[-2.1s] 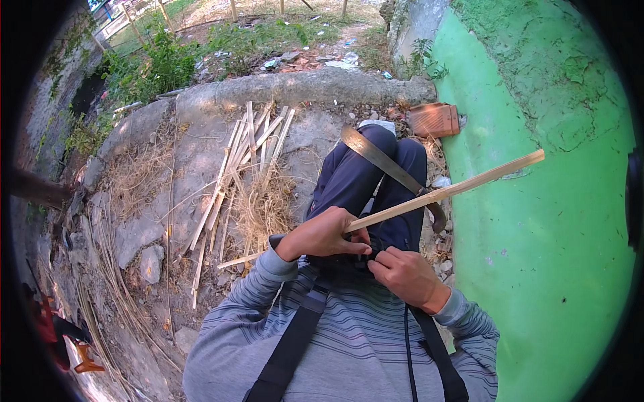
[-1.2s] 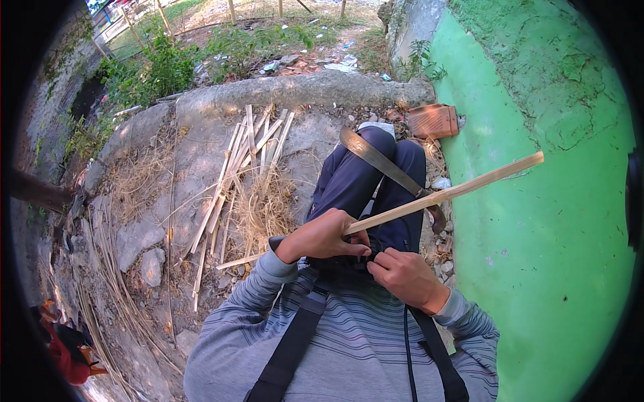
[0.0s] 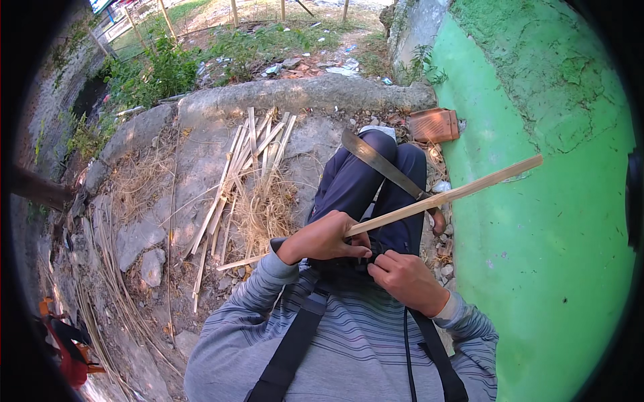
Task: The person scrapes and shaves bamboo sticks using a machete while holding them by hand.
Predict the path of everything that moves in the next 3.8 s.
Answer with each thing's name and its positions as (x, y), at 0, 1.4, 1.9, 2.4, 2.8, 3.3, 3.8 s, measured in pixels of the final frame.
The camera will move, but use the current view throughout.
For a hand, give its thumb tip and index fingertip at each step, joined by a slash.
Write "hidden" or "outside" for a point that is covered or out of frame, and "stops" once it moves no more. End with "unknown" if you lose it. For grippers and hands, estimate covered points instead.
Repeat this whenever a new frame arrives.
long bamboo strip: (387, 218) (387, 217) (354, 185) (328, 169) (335, 170) (349, 171) (345, 168)
machete: (395, 175) (395, 175) (397, 177) (403, 169) (415, 132) (353, 158) (340, 160)
left hand: (368, 255)/(365, 248) (369, 255)/(366, 250) (346, 195)/(337, 205) (322, 175)/(321, 199) (335, 168)/(330, 191) (349, 175)/(341, 189) (343, 175)/(340, 180)
right hand: (378, 277)/(379, 272) (381, 275)/(380, 268) (417, 204)/(429, 188) (424, 205)/(426, 215) (425, 184)/(436, 182) (394, 186)/(400, 175) (382, 181)/(390, 175)

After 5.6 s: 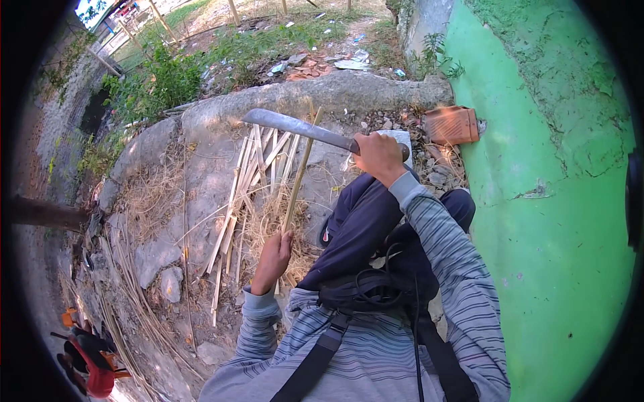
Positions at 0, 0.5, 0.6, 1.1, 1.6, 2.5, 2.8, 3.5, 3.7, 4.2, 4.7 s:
long bamboo strip: (285, 231) (269, 251) (265, 248) (285, 214) (289, 212) (288, 216) (286, 218) (277, 242) (278, 256) (277, 220) (298, 208)
machete: (324, 135) (344, 119) (337, 118) (292, 161) (283, 176) (286, 178) (284, 187) (286, 181) (309, 139) (311, 134) (292, 173)
left hand: (291, 230)/(292, 245) (272, 252)/(273, 267) (267, 251)/(269, 266) (285, 211)/(287, 228) (292, 212)/(292, 225) (290, 218)/(290, 227) (289, 220)/(290, 229) (281, 244)/(282, 255) (278, 257)/(279, 268) (275, 221)/(282, 238) (298, 212)/(302, 227)
right hand: (350, 160)/(355, 155) (355, 140)/(359, 137) (354, 141)/(360, 140) (323, 181)/(329, 175) (322, 192)/(326, 185) (325, 187)/(326, 180) (326, 187)/(328, 180) (329, 184)/(332, 178) (335, 162)/(339, 158) (333, 165)/(340, 162) (329, 180)/(331, 174)

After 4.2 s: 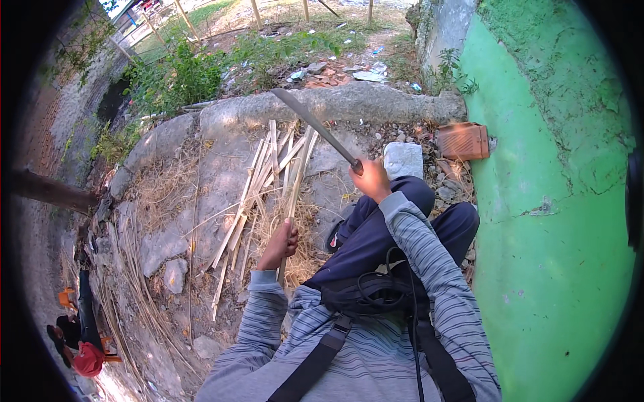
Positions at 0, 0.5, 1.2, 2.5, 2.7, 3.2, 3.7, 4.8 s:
long bamboo strip: (290, 218) (311, 208) (307, 213) (290, 219) (299, 211) (309, 219) stops
machete: (330, 139) (308, 174) (309, 170) (344, 123) (317, 152) (307, 175) (314, 172) (305, 172)
left hand: (288, 219)/(293, 236) (311, 212)/(313, 227) (309, 215)/(310, 232) (290, 214)/(297, 228) (297, 205)/(302, 221) (309, 204)/(311, 221) (315, 208)/(316, 223) (311, 214)/(314, 234)
right hand: (349, 170)/(356, 167) (343, 184)/(346, 178) (347, 181)/(350, 179) (358, 161)/(363, 162) (350, 174)/(354, 168) (344, 185)/(346, 179) (346, 183)/(350, 180) (345, 180)/(348, 177)

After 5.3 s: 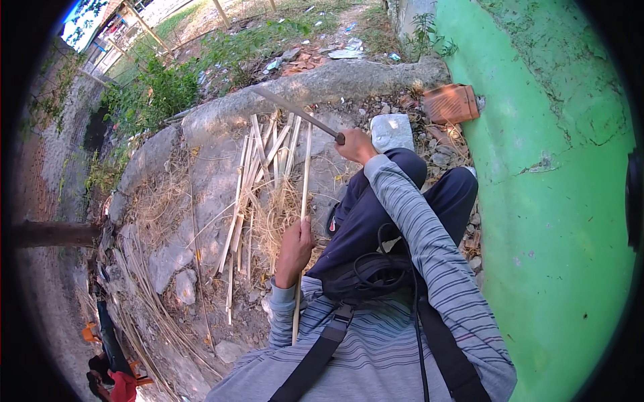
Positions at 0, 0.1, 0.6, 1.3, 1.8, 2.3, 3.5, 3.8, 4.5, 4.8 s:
long bamboo strip: (303, 223) (304, 225) (293, 218) (289, 218) (299, 228) (291, 215) (299, 214) (299, 215) (300, 231) (254, 231)
machete: (312, 120) (310, 122) (284, 176) (285, 162) (308, 119) (317, 145) (280, 197) (283, 193) (346, 132) (338, 92)
left hand: (307, 217)/(310, 234) (308, 218)/(311, 235) (299, 209)/(299, 231) (295, 214)/(300, 236) (303, 223)/(305, 248) (293, 210)/(300, 227) (301, 209)/(307, 219) (302, 212)/(305, 221) (303, 230)/(303, 235) (259, 225)/(261, 230)
right hand: (334, 146)/(339, 144) (333, 147)/(339, 146) (323, 179)/(325, 173) (323, 167)/(327, 165) (334, 147)/(337, 146) (339, 159)/(343, 155) (319, 189)/(323, 183) (320, 182)/(324, 178) (347, 140)/(355, 141) (338, 121)/(346, 128)

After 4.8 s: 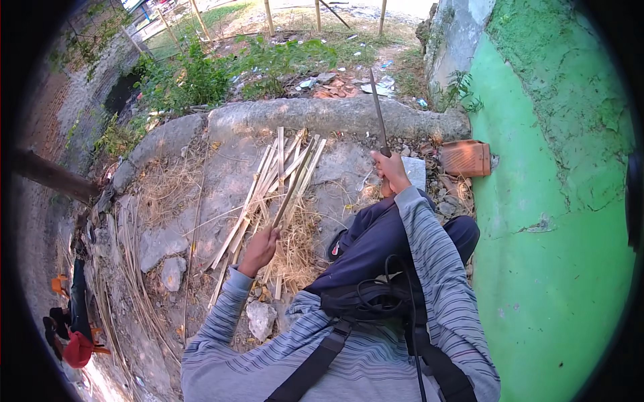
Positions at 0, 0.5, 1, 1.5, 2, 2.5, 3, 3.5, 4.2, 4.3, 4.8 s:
long bamboo strip: (270, 233) (193, 126) (161, 57) (288, 100) (277, 131) (274, 144) (272, 148) (265, 152) (277, 155) (270, 156) (284, 144)
machete: (381, 126) (464, 118) (448, 141) (447, 146) (421, 156) (335, 157) (318, 154) (330, 166) (344, 170) (328, 168) (340, 172)
left hand: (277, 228)/(276, 234) (203, 126)/(212, 130) (129, 39)/(150, 31) (295, 94)/(303, 95) (279, 115)/(300, 126) (285, 125)/(292, 149) (273, 129)/(287, 152) (279, 130)/(291, 150) (282, 133)/(293, 156) (282, 133)/(291, 157) (305, 134)/(302, 153)
right hand: (374, 152)/(379, 160) (452, 116)/(455, 127) (439, 140)/(445, 151) (438, 140)/(442, 150) (406, 166)/(408, 176) (335, 185)/(345, 195) (329, 186)/(337, 191) (335, 190)/(340, 195) (346, 197)/(352, 202) (342, 198)/(348, 201) (349, 201)/(356, 206)

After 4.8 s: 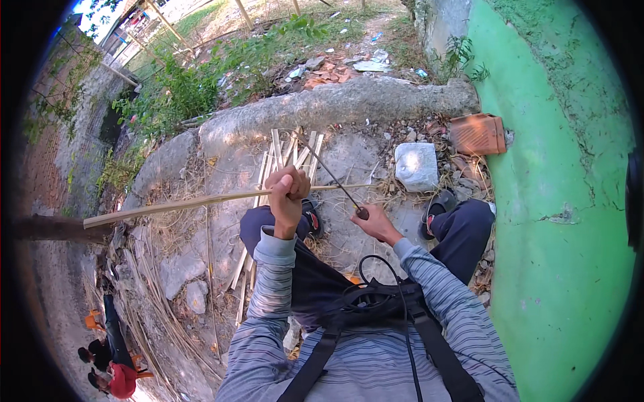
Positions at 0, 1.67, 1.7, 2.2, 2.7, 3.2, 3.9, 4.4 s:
long bamboo strip: (259, 193) (289, 258) (289, 258) (288, 244) (283, 228) (279, 231) (277, 230) (281, 223)
machete: (338, 184) (372, 204) (371, 204) (369, 200) (334, 200) (329, 202) (322, 206) (343, 194)
left hand: (279, 177)/(282, 194) (289, 232)/(301, 246) (292, 232)/(303, 247) (302, 215)/(308, 234) (302, 205)/(306, 218) (300, 210)/(299, 226) (293, 211)/(294, 229) (298, 201)/(299, 222)
right hand: (352, 216)/(361, 218) (374, 233)/(379, 238) (373, 232)/(379, 237) (372, 231)/(379, 237) (357, 234)/(368, 235) (353, 240)/(364, 240) (354, 238)/(360, 237) (362, 229)/(368, 229)

